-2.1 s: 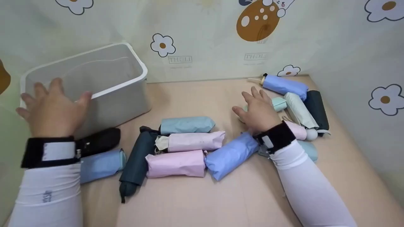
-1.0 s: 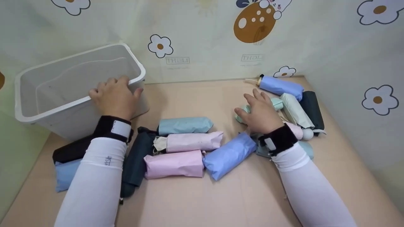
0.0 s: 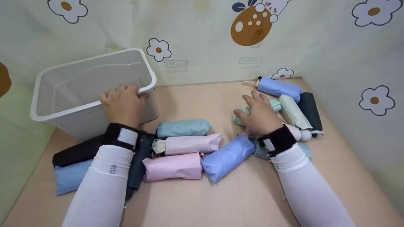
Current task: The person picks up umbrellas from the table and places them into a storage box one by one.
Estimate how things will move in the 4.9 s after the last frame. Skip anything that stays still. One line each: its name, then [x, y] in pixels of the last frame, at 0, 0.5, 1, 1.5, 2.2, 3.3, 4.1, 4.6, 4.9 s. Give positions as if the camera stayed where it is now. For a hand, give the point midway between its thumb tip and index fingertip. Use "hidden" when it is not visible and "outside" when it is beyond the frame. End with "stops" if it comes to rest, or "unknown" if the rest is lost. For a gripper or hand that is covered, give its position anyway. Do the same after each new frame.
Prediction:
white plastic storage box: [96, 92] [130, 88] [160, 84] [178, 82] [187, 82] stops
black folded umbrella: [80, 151] [80, 151] [80, 151] [80, 151] [80, 151] [80, 151] [86, 142] [86, 138] [80, 116]
left hand: [140, 95] [171, 97] [197, 96] [217, 97] [192, 98] [124, 120] [87, 146] [77, 147] [75, 130]
right hand: [238, 105] [238, 104] [238, 102] [231, 74] [237, 72] stops

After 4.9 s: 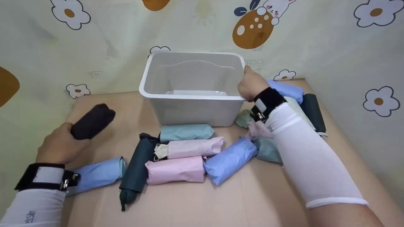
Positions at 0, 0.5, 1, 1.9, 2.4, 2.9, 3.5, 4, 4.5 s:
black folded umbrella: [87, 126] [109, 81] [172, 60] [174, 74] [178, 85] [181, 96] [186, 92] stops
left hand: [79, 138] [103, 86] [166, 62] [166, 77] [168, 84] [175, 98] [179, 96] [178, 94] [178, 89]
right hand: [241, 79] [237, 80] [238, 77] [235, 78] [233, 76] [237, 77] stops

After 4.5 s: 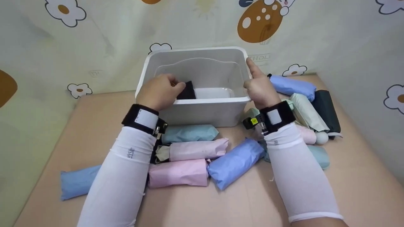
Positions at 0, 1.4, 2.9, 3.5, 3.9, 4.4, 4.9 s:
light blue folded umbrella with teal handle: [78, 182] [78, 182] [94, 176] [99, 167] [105, 155] [118, 142] [131, 127]
left hand: [179, 87] [162, 95] [118, 173] [117, 166] [121, 155] [131, 147] [143, 136]
right hand: [244, 73] [240, 86] stops

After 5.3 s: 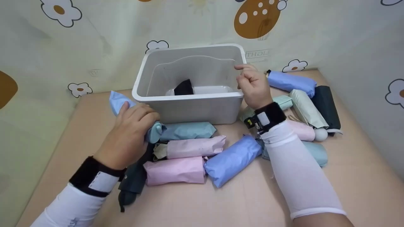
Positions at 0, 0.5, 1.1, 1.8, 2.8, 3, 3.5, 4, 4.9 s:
light blue folded umbrella with teal handle: [136, 117] [140, 115] [139, 114] [160, 79] [174, 76] [174, 76] [177, 78] [178, 77] hidden
left hand: [149, 126] [152, 122] [152, 120] [166, 89] [174, 79] [173, 79] [173, 78] [174, 76] [173, 90]

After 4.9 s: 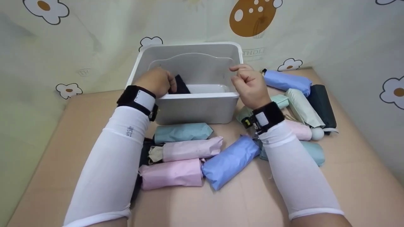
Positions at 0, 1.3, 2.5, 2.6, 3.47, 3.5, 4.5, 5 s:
left hand: [167, 90] [167, 95] [167, 139] [168, 140] [167, 145] stops

